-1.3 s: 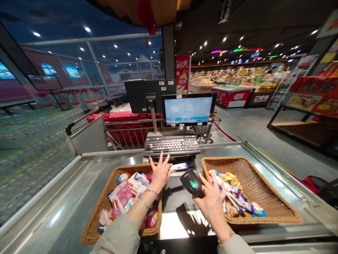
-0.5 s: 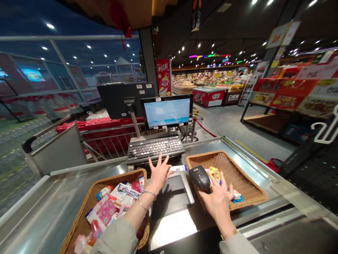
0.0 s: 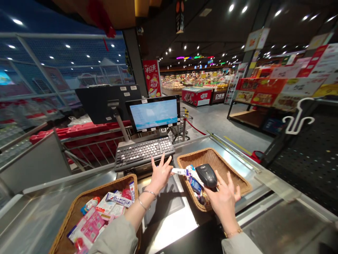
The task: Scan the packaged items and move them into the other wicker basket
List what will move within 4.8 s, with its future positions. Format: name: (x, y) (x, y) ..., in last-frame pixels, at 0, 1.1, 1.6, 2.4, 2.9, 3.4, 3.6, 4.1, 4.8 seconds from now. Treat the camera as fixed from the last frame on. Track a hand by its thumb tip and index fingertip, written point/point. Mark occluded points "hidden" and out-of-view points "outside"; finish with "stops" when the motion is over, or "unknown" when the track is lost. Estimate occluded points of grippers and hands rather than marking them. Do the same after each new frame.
black barcode scanner: (206, 176) (229, 177) (211, 173) (172, 178) (156, 184) (151, 189) (149, 190) stops
white and blue candy stick pack: (180, 171) (200, 176) (200, 176) hidden hidden hidden hidden hidden hidden
pink candy tube with green end: hidden hidden hidden hidden hidden hidden hidden (81, 227) (92, 231)
left hand: (173, 171)/(173, 169) (190, 166)/(198, 160) (178, 171)/(182, 163) (144, 188)/(144, 177) (118, 207)/(118, 194) (89, 231)/(94, 214) (81, 244)/(89, 226) outside/(89, 250) (86, 237)/(89, 232)
right hand: (204, 181)/(208, 177) (226, 182)/(232, 178) (209, 177)/(213, 172) (173, 186)/(173, 181) (158, 193)/(158, 189) (152, 197)/(153, 193) (151, 198)/(152, 195) (150, 200)/(151, 197) (152, 200)/(153, 199)

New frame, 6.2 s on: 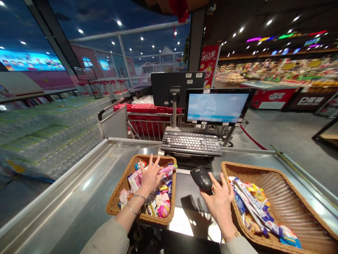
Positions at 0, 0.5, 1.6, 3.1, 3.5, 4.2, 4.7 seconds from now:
black barcode scanner: (201, 179) (206, 179) (210, 182) (219, 185) (232, 190) (264, 203) (284, 214)
pink candy tube with green end: (167, 169) (179, 167) (190, 166) (197, 166) (206, 169) (224, 177) (233, 185)
left hand: (163, 172)/(163, 171) (174, 169)/(175, 168) (186, 168)/(186, 167) (192, 168)/(192, 167) (199, 170)/(199, 168) (217, 175)/(217, 173) (226, 180)/(228, 178)
right hand: (204, 189)/(203, 182) (208, 191)/(207, 186) (214, 193)/(211, 188) (222, 197)/(220, 193) (233, 200)/(232, 190) (260, 209)/(263, 205) (279, 220)/(284, 218)

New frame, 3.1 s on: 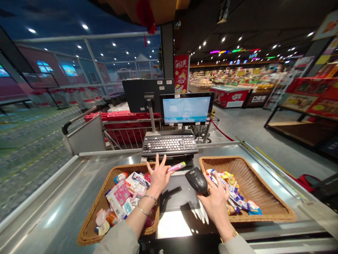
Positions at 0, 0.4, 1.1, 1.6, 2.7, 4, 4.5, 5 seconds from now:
black barcode scanner: (196, 181) (207, 182) (231, 187) (246, 192) (261, 199) (198, 176) (181, 177) (174, 180)
pink candy tube with green end: (176, 167) (184, 168) (200, 172) (208, 177) (221, 196) stops
left hand: (172, 170)/(172, 169) (179, 170)/(179, 168) (194, 171)/(195, 169) (202, 175)/(203, 172) (216, 177)/(228, 171) (169, 180)/(169, 167) (147, 189)/(146, 175) (119, 199)/(123, 187)
right hand: (200, 191)/(198, 187) (208, 191)/(207, 182) (228, 193)/(231, 189) (242, 198)/(246, 195) (257, 206)/(260, 204) (198, 184)/(198, 180) (183, 185)/(182, 179) (175, 188)/(175, 185)

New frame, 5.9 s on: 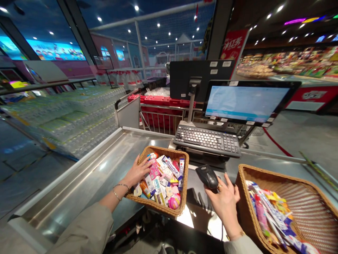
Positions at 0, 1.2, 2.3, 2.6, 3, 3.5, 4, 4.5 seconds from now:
black barcode scanner: (208, 177) (214, 178) (225, 180) (226, 183) (228, 184) (230, 186) (232, 187) (253, 194)
white and blue candy stick pack: hidden (156, 164) (188, 159) (199, 160) (207, 161) (214, 162) (218, 163) (227, 166)
left hand: (146, 176)/(150, 173) (154, 166)/(155, 163) (182, 162)/(182, 158) (193, 162)/(192, 158) (202, 164)/(200, 160) (207, 164)/(206, 160) (211, 165)/(209, 161) (219, 168)/(217, 164)
right hand: (206, 186)/(207, 183) (213, 187)/(214, 182) (226, 192)/(225, 186) (229, 195)/(227, 188) (233, 198)/(229, 191) (235, 201)/(231, 192) (238, 203)/(233, 190) (256, 206)/(254, 197)

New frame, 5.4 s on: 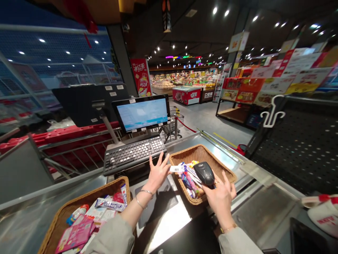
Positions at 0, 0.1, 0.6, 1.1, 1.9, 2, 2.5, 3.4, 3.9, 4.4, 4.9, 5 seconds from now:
black barcode scanner: (204, 174) (207, 174) (217, 175) (219, 175) (186, 170) (181, 170) (160, 178) (145, 191) (144, 191) (141, 193) (140, 189) (141, 188)
white and blue candy stick pack: (176, 169) (179, 170) (190, 174) (191, 176) hidden hidden hidden hidden hidden hidden hidden hidden
small flat pink box: (79, 235) (79, 235) (79, 235) (79, 235) (79, 235) (79, 235) (79, 235) (79, 235) (79, 235) (79, 235) (85, 219) (92, 210)
left hand: (171, 169)/(171, 167) (174, 170)/(174, 167) (182, 169)/(184, 167) (183, 165)/(186, 159) (153, 177)/(153, 168) (147, 181)/(147, 171) (118, 203)/(118, 191) outside/(78, 224) (74, 251)/(79, 225) (77, 245)/(78, 225) (83, 225)/(84, 208) (88, 217)/(89, 202)
right hand: (202, 179)/(206, 178) (204, 180)/(208, 178) (215, 181)/(219, 179) (217, 180)/(220, 179) (184, 177)/(188, 172) (178, 178)/(182, 172) (159, 187)/(163, 181) (142, 200)/(148, 193) (141, 202)/(148, 194) (137, 203)/(144, 197) (137, 199)/(142, 194) (139, 197)/(143, 192)

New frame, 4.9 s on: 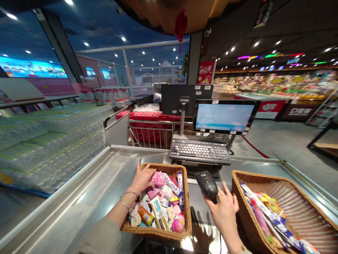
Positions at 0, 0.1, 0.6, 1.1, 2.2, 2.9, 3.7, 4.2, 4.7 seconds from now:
black barcode scanner: (206, 184) (208, 184) (211, 185) (216, 189) (243, 195) (293, 211) (319, 220) (291, 204) (259, 192)
small flat pink box: (158, 179) (163, 176) (191, 172) (201, 172) (225, 175) (264, 188) (296, 195) stops
left hand: (156, 183)/(158, 171) (160, 179)/(162, 169) (185, 176)/(187, 165) (193, 176)/(194, 165) (209, 177)/(212, 167) (235, 184)/(242, 175) (248, 183)/(261, 178) (233, 181)/(238, 172) (213, 181)/(216, 171)
right hand: (205, 192)/(207, 190) (207, 192)/(208, 189) (214, 195)/(212, 191) (222, 201)/(217, 193) (245, 205)/(241, 199) (291, 218)/(290, 215) (316, 225)/(314, 227) (287, 209)/(286, 211) (257, 198)/(258, 197)

